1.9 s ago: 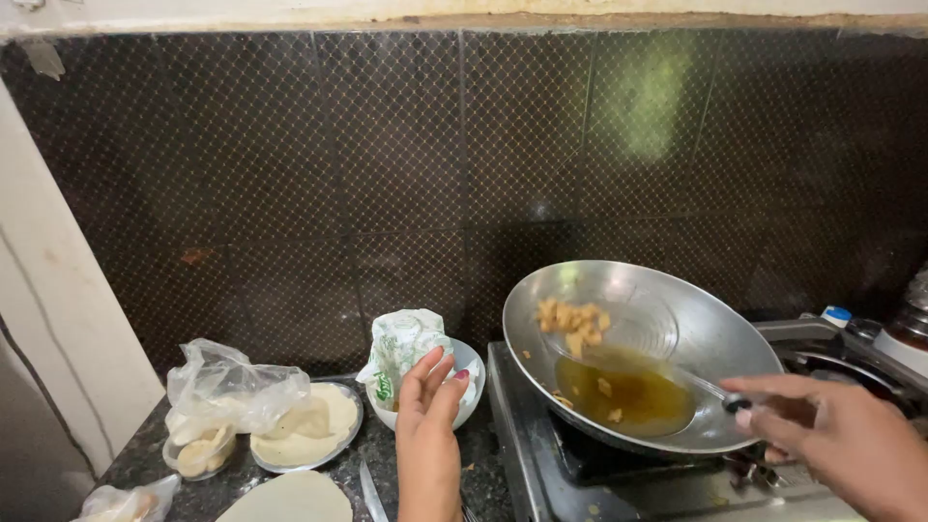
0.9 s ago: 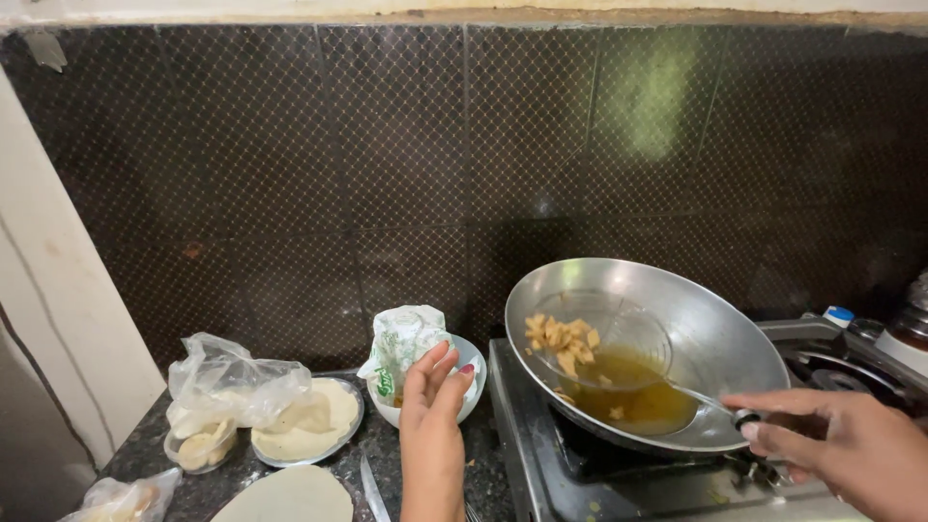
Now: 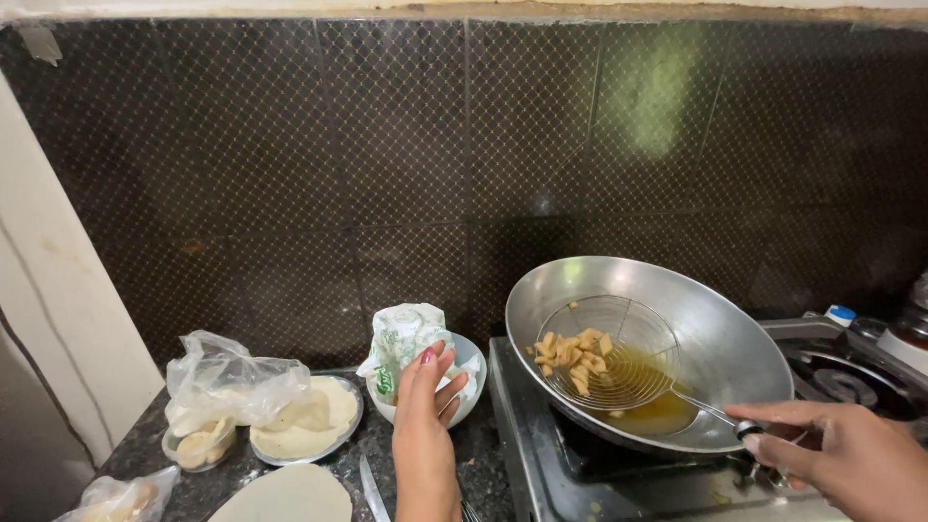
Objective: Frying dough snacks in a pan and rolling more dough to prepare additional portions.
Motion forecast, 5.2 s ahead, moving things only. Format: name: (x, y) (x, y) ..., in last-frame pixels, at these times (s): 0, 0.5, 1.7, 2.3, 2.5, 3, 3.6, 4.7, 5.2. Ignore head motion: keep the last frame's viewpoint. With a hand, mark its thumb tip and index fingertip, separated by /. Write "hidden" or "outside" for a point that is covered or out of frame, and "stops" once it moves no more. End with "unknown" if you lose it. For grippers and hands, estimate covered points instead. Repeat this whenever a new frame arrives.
wire skimmer with yellow handle: (668, 387) (658, 387) (657, 395) (657, 396) (656, 397) (657, 396) (657, 403) (687, 371) (675, 384)
batch of fried dough pieces: (574, 354) (567, 357) (565, 361) (566, 362) (565, 363) (566, 362) (565, 366) (598, 339) (594, 363)
right hand: (753, 443)/(736, 421) (744, 450)/(722, 418) (739, 465)/(720, 426) (742, 468)/(721, 430) (741, 469)/(724, 436) (739, 467)/(720, 431) (738, 471)/(717, 434) (766, 434)/(753, 412) (749, 438)/(737, 409)

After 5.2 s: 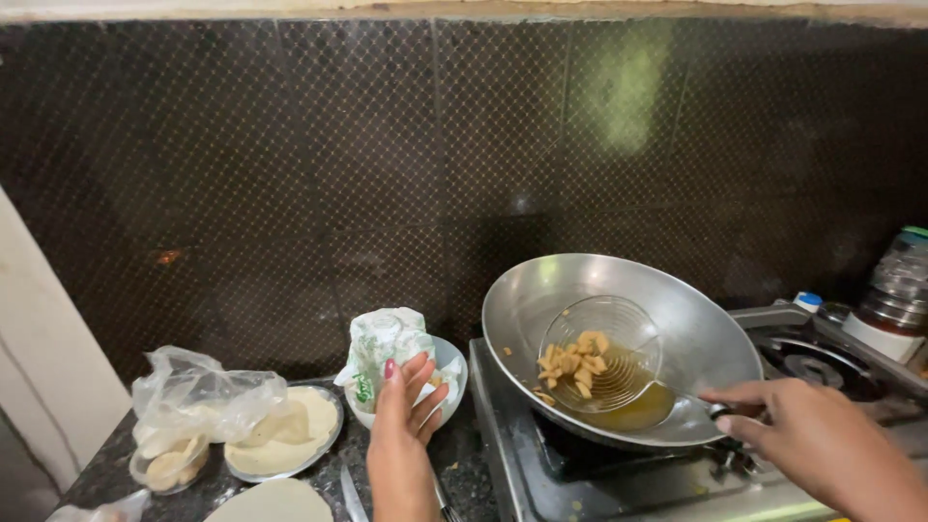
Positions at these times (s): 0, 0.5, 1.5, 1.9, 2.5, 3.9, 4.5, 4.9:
wire skimmer with yellow handle: (652, 378) (641, 387) (620, 381) (632, 360) (615, 359) (646, 370) (618, 375) (614, 381)
batch of fried dough pieces: (574, 361) (550, 365) (536, 355) (563, 348) (530, 337) (568, 359) (529, 350) (526, 356)
left hand: (387, 375)/(422, 358) (406, 371)/(428, 358) (472, 316)/(460, 334) (453, 341)/(447, 347) (472, 347)/(454, 349) (467, 343)/(454, 345) (494, 358)/(462, 356) (493, 322)/(462, 335)
right hand: (724, 428)/(712, 400) (723, 433)/(704, 406) (698, 424)/(675, 401) (692, 400)/(678, 372) (687, 411)/(670, 377) (714, 414)/(694, 386) (695, 421)/(671, 393) (691, 426)/(667, 399)

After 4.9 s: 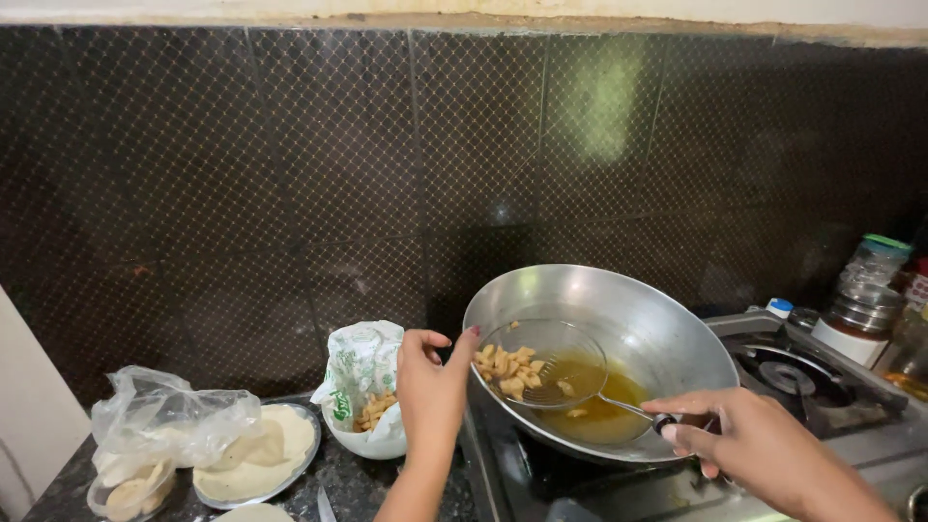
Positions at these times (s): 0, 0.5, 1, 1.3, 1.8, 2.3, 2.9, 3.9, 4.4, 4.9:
wire skimmer with yellow handle: (596, 393) (613, 394) (605, 393) (596, 380) (595, 379) (593, 383) (606, 369) (646, 372) (637, 388) (641, 373)
batch of fried dough pieces: (508, 368) (521, 370) (515, 368) (512, 355) (507, 353) (505, 353) (519, 332) (553, 320) (548, 351) (548, 328)
left hand: (473, 334)/(441, 348) (492, 382)/(454, 364) (449, 342)/(431, 346) (455, 355)/(434, 357) (467, 340)/(438, 347) (473, 340)/(439, 349) (420, 320)/(428, 348) (381, 371)/(390, 340) (375, 365)/(384, 326) (381, 358)/(392, 322)
right hand: (673, 438)/(649, 411) (693, 442)/(669, 413) (681, 440)/(656, 412) (665, 426)/(648, 399) (666, 426)/(645, 399) (666, 431)/(645, 404) (679, 423)/(659, 398) (721, 434)/(704, 403) (721, 448)/(703, 419) (725, 435)/(710, 407)

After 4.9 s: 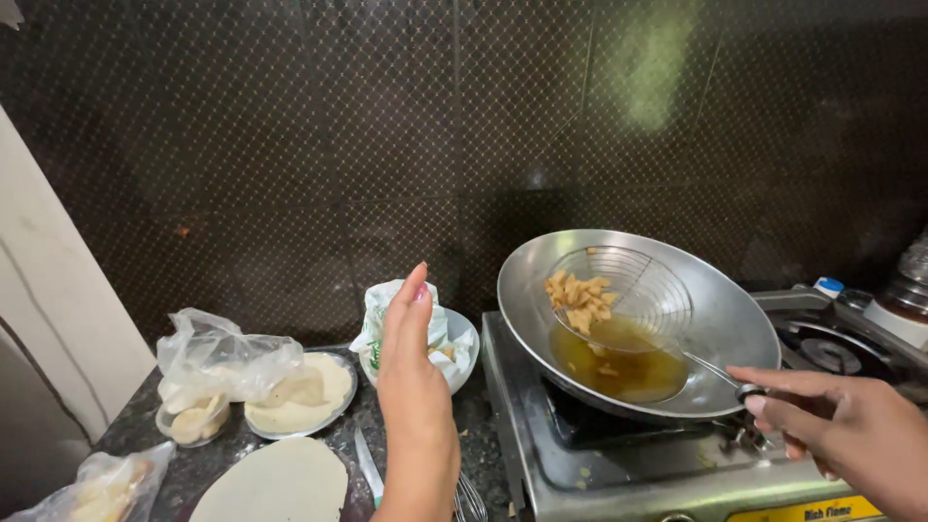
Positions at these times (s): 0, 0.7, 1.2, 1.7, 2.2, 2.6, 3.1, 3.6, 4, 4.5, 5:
wire skimmer with yellow handle: (674, 345) (672, 354) (685, 344) (694, 337) (662, 353) (668, 351) (670, 355) (676, 352) (680, 350) (655, 351) (640, 337)
batch of fried dough pieces: (580, 297) (583, 307) (588, 297) (595, 283) (568, 315) (571, 303) (573, 310) (580, 300) (585, 298) (563, 305) (552, 293)
left hand: (419, 307)/(429, 276) (415, 306)/(426, 274) (415, 300)/(423, 271) (415, 302)/(423, 272) (408, 308)/(422, 275) (410, 309)/(422, 277) (412, 309)/(424, 283) (411, 310)/(423, 283) (414, 311)/(425, 285) (408, 309)/(420, 284) (375, 313)/(390, 287)
right hand: (760, 408)/(746, 381) (761, 407)/(748, 381) (773, 404)/(755, 376) (777, 396)/(759, 367) (747, 406)/(734, 383) (751, 408)/(735, 385) (753, 406)/(739, 388) (757, 403)/(742, 385) (760, 405)/(747, 383) (738, 408)/(722, 386) (717, 386)/(706, 367)

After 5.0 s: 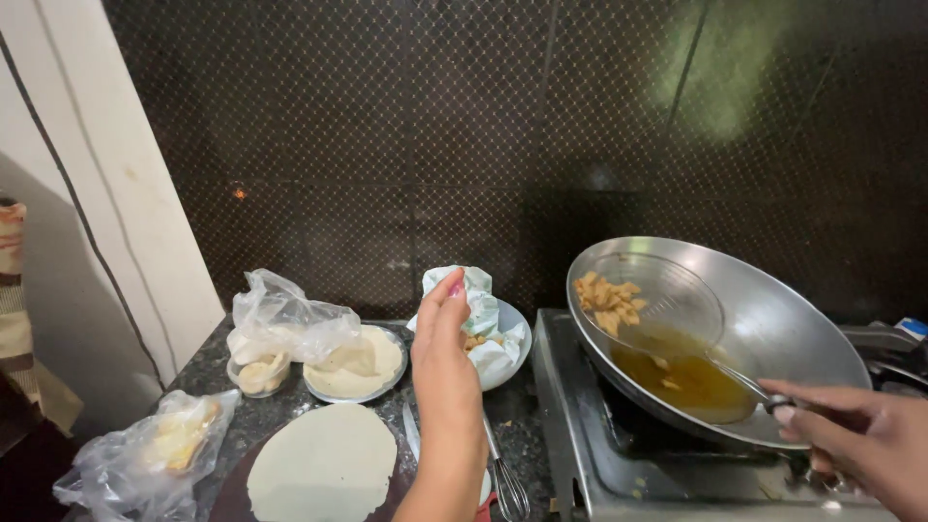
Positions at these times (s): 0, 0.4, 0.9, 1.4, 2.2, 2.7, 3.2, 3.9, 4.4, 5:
wire skimmer with yellow handle: (708, 357) (537, 289) (497, 275) (493, 281) (533, 259) (531, 232) (483, 265) (572, 202) (766, 318) (737, 355)
batch of fried dough pieces: (609, 300) (490, 286) (469, 346) stops
few small fried dough pieces: (666, 374) (666, 374) (666, 374) (666, 374) (666, 374) (666, 374) (666, 374) (666, 374) (666, 374) (615, 387)
left hand: (452, 297)/(464, 273) (379, 282)/(398, 261) (331, 275)/(355, 262) (344, 276)/(371, 266) (413, 279)/(429, 265) (424, 268)/(423, 273) (359, 298)/(366, 307) (374, 296)/(379, 303) (482, 301)/(483, 308) (495, 308)/(493, 310)
right hand: (793, 421)/(780, 399) (581, 321)/(579, 302) (539, 284)/(529, 286) (536, 293)/(529, 290) (596, 271)/(575, 261) (577, 240)/(572, 249) (493, 264)/(503, 268) (646, 200)/(635, 192) (869, 314)/(840, 303) (844, 346)/(812, 341)

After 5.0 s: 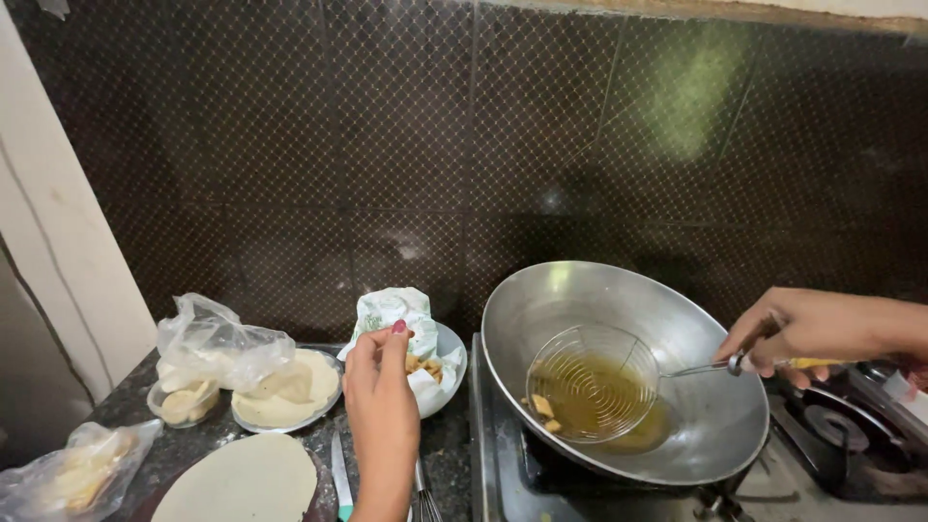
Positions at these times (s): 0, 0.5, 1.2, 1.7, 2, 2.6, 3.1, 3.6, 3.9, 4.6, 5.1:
wire skimmer with yellow handle: (657, 377) (633, 340) (627, 348) (621, 355) (624, 352) (615, 322) (601, 326) (593, 327) (595, 332) (610, 316) (626, 306)
few small fried dough pieces: (545, 410) (519, 338) (517, 373) (499, 353) (503, 342) (504, 300) (495, 308) (489, 309) (491, 313) (502, 302) (514, 287)
left hand: (398, 337)/(403, 337) (398, 336)/(403, 339) (412, 342)/(409, 342) (461, 351)/(432, 340) (473, 342)/(442, 334) (453, 339)/(439, 340) (445, 340)/(429, 339) stops
right hand: (752, 367)/(727, 362) (714, 342)/(696, 343) (713, 349)/(686, 344) (710, 355)/(688, 356) (706, 348)/(688, 351) (679, 342)/(669, 337) (668, 346)/(654, 338) (657, 353)/(640, 345) (659, 359)/(638, 350) (677, 339)/(657, 329) (693, 332)/(678, 321)

